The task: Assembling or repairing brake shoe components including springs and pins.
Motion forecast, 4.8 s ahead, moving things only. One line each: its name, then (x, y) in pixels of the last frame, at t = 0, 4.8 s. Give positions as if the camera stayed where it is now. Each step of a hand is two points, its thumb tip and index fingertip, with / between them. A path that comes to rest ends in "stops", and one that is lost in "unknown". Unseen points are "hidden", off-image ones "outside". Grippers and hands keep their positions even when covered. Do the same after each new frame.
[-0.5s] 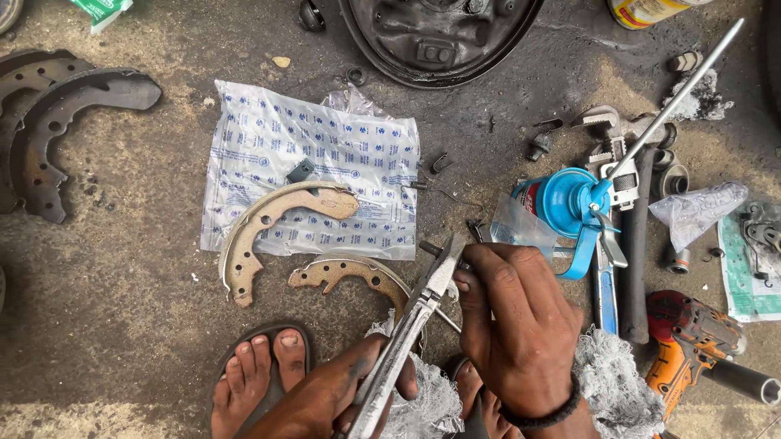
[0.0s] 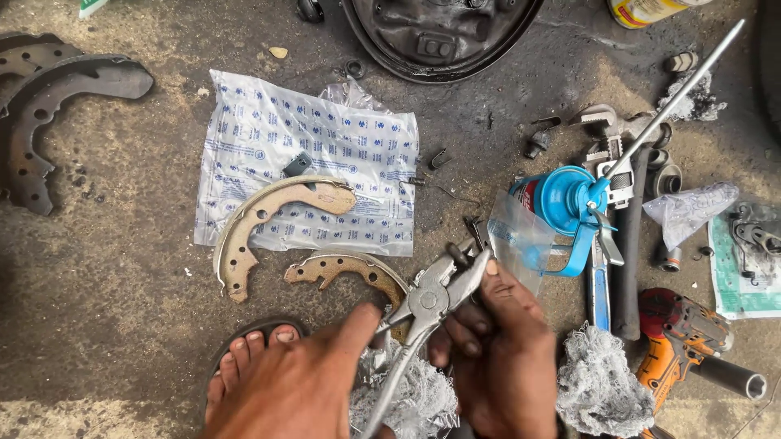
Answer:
threaded brake adjuster screw: (464, 261) (445, 237)
right hand: (496, 269)/(478, 271) (465, 276)/(480, 242)

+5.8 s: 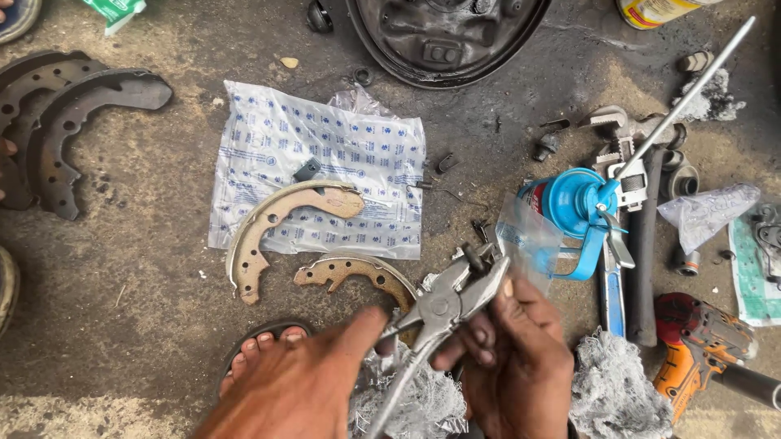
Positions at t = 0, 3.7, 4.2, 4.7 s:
silver combination pliers: (441, 309) hidden (310, 268) (301, 256)
right hand: (507, 283)/(478, 279) (485, 289)/(494, 279) (507, 277)/(500, 271) (493, 275)/(488, 267)

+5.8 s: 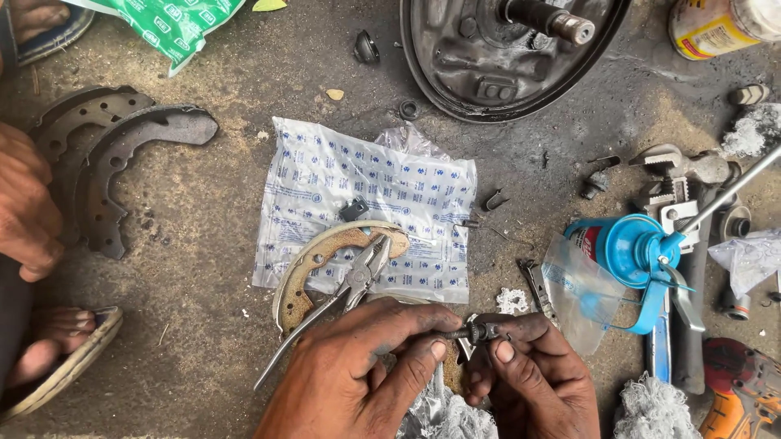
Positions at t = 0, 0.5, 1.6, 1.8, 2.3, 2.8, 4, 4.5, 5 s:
threaded brake adjuster screw: (471, 332) (479, 344) (530, 400) (522, 393) (518, 370) (498, 366) (463, 375) (434, 339) (408, 307)
small clear plastic bag: (578, 294) (578, 294) (578, 294) (578, 294) (578, 294) (578, 294) (578, 294) (578, 294) (593, 267)
left hand: (434, 344)/(444, 325) (441, 364)/(440, 339) (486, 406)/(504, 390) (479, 391)/(493, 377) (479, 371)/(486, 348) (470, 366)/(470, 338) (443, 382)/(445, 340) (425, 379)/(422, 355) (421, 323)/(417, 276)
right hand: (504, 346)/(494, 329) (510, 354)/(498, 335) (584, 397)/(549, 376) (576, 387)/(542, 371) (554, 390)/(552, 359) (523, 386)/(533, 361) (482, 389)/(486, 350) (493, 395)/(476, 348) (538, 313)/(563, 272)

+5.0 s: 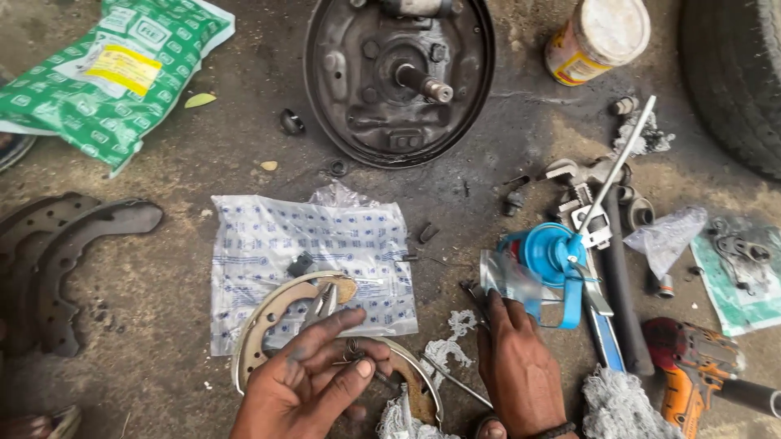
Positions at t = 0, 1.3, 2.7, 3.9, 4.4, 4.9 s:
threaded brake adjuster screw: (354, 351) (381, 380) (418, 392) (387, 391) (366, 414) (324, 382)
dark metal brake adjuster strut: (477, 300) (440, 394) (443, 398) (414, 405) (396, 415) (396, 378)
small clear plastic bag: (510, 280) (471, 278) stops
left hand: (366, 364)/(361, 320) (384, 395)/(382, 365) (396, 400)/(407, 372) (367, 413)/(368, 386) (368, 432)/(379, 398) (339, 395)/(343, 371)
right hand: (482, 331)/(495, 288) (445, 417)/(430, 371) (451, 413)/(443, 392) (414, 417)/(403, 372) (415, 416)/(406, 406) (374, 387)/(368, 368)

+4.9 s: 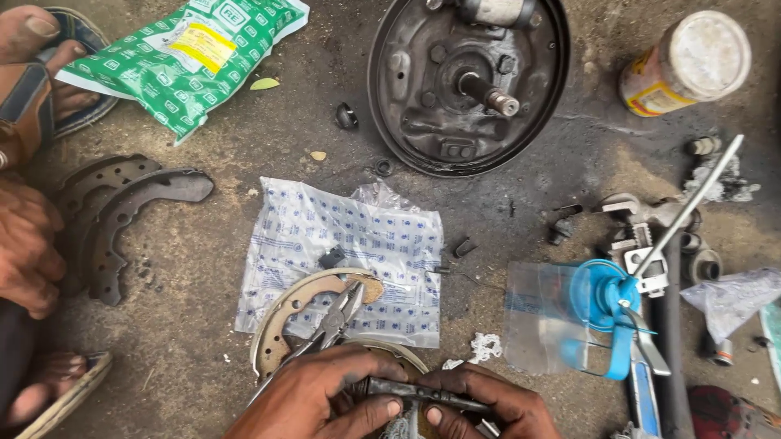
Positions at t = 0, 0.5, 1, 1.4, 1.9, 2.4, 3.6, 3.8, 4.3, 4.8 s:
silver combination pliers: (332, 323) (338, 318) (338, 322) (350, 343) stops
threaded brake adjuster screw: (381, 387) (400, 301) (412, 297) (473, 309) hidden hidden hidden hidden (413, 381) (530, 329)
dark metal brake adjuster strut: (447, 400) (432, 328) (438, 326) (480, 341) (486, 351) (539, 332) (495, 367) (484, 384) (421, 424) (521, 370)
new tan brake shoe: (290, 301) (290, 301) (290, 301) (300, 268) (325, 258) (456, 343) (462, 315) stops
new tan brake shoe: (400, 355) (400, 355) (400, 355) (400, 355) (400, 355) (400, 355) (417, 371) (399, 386) (317, 389) (324, 379)
left hand: (399, 407)/(402, 381) (329, 372)/(317, 321) (322, 372)/(318, 311) (286, 286)/(281, 257) (263, 283)/(294, 237) (381, 360)/(428, 326) outside/(431, 396) outside/(379, 419) (333, 415)/(303, 370) (355, 404)/(318, 340)
right hand: (429, 406)/(424, 383) (449, 350)/(448, 331) (463, 353)/(458, 339) (471, 366)/(477, 346) (486, 333)/(507, 330) (481, 351)/(505, 352) (471, 372)/(477, 354) (455, 401)/(462, 393) outside (478, 381)/(495, 380)

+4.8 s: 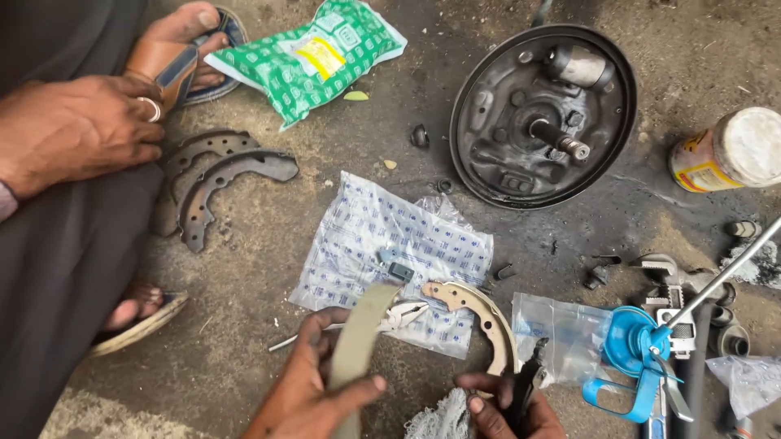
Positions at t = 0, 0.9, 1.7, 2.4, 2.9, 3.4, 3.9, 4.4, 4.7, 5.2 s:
threaded brake adjuster screw: (537, 354) hidden (603, 391) (518, 390) (460, 389) (448, 404) (450, 422) hidden hidden hidden
dark metal brake adjuster strut: (524, 390) outside (578, 426) (559, 371) (475, 411) (461, 428) outside hidden hidden hidden
new tan brake shoe: (489, 320) (502, 370) (410, 351) (361, 359) (397, 368) (404, 369) (409, 379) (408, 370) (409, 377) (423, 373)
new tan brake shoe: (354, 351) (578, 396) (530, 383) (511, 366) (493, 333) stops
left hand: (378, 379)/(349, 320) (515, 328)/(500, 303) (417, 349)/(370, 286) (377, 355)/(391, 326) (408, 363)/(419, 356) (420, 371)/(428, 361) (435, 396)/(432, 366) (428, 389)/(422, 361) (419, 359)/(426, 376) (427, 364)/(428, 379)
right hand: (482, 394)/(498, 396) outside (521, 420)/(549, 430) (536, 370)/(544, 358) (468, 412)/(464, 382) (477, 424)/(446, 409) (452, 432)/(443, 421) (436, 423)/(446, 384) (446, 410)/(451, 398) (443, 402)/(458, 386)

